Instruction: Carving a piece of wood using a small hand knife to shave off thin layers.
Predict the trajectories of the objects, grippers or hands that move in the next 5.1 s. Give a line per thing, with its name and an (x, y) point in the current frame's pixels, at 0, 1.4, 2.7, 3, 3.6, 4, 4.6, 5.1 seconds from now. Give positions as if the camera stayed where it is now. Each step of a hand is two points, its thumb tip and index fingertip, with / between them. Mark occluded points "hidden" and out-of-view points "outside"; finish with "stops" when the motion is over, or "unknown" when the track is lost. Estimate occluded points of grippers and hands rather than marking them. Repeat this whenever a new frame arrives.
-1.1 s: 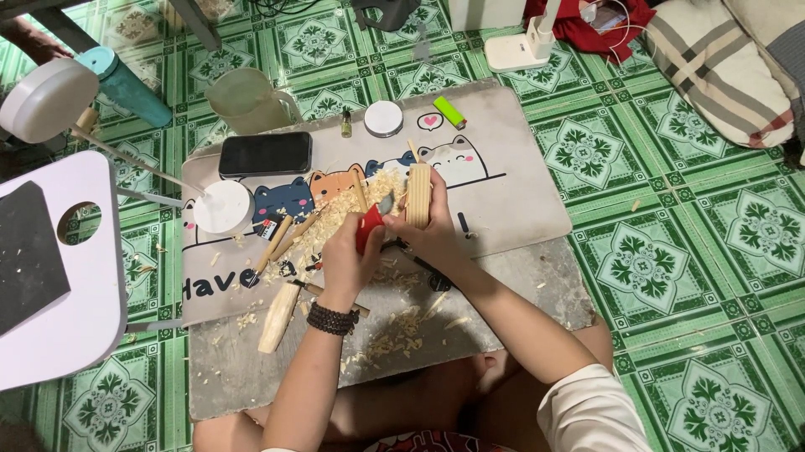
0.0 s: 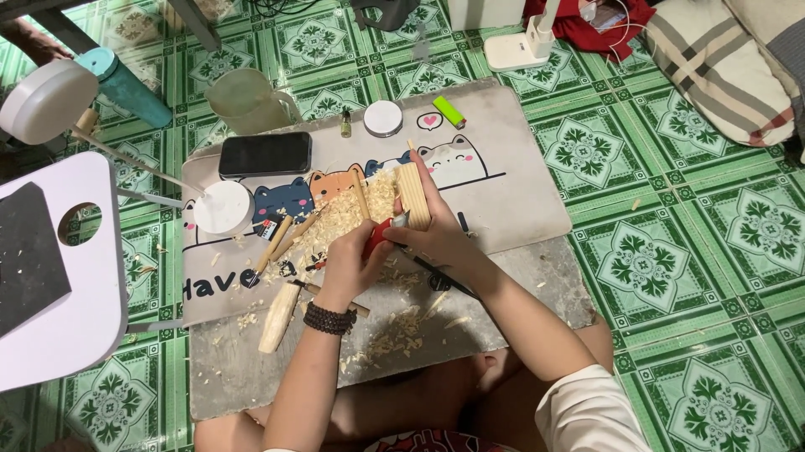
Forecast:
right hand: (386, 234)/(416, 152) (377, 245)/(411, 159) (388, 231)/(422, 161) (388, 233)/(422, 165) (389, 220)/(421, 162) (388, 210)/(425, 162) (389, 222)/(405, 162) (398, 217)/(402, 164)

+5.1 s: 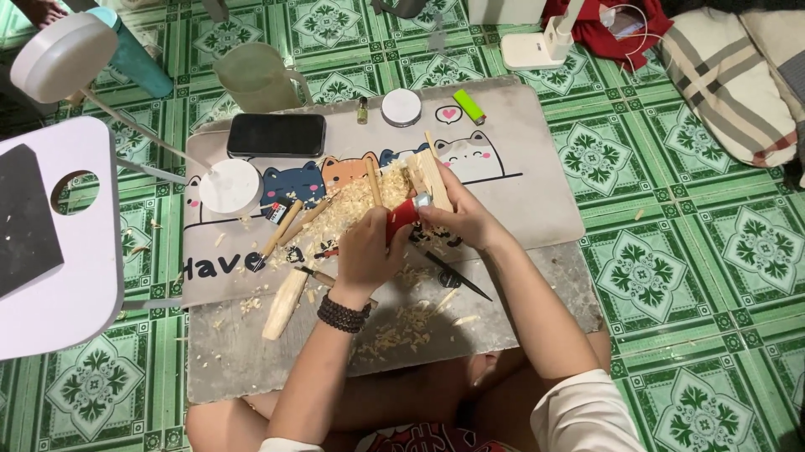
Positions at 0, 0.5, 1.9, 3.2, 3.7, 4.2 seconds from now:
pale wood block: (431, 182) (462, 189) (441, 185) (430, 191) (430, 193) (438, 198)
red-handled carving knife: (402, 215) (432, 220) (411, 215) (400, 223) stops
left hand: (411, 230)/(391, 222) (442, 235)/(422, 230) (420, 231)/(401, 224) (411, 233)/(397, 239) (408, 237)/(394, 236) (412, 240)/(395, 231)
right hand: (418, 210)/(425, 156) (441, 219)/(455, 160) (417, 199)/(429, 162) (415, 226)/(412, 167) (427, 225)/(415, 174) (422, 233)/(425, 155)

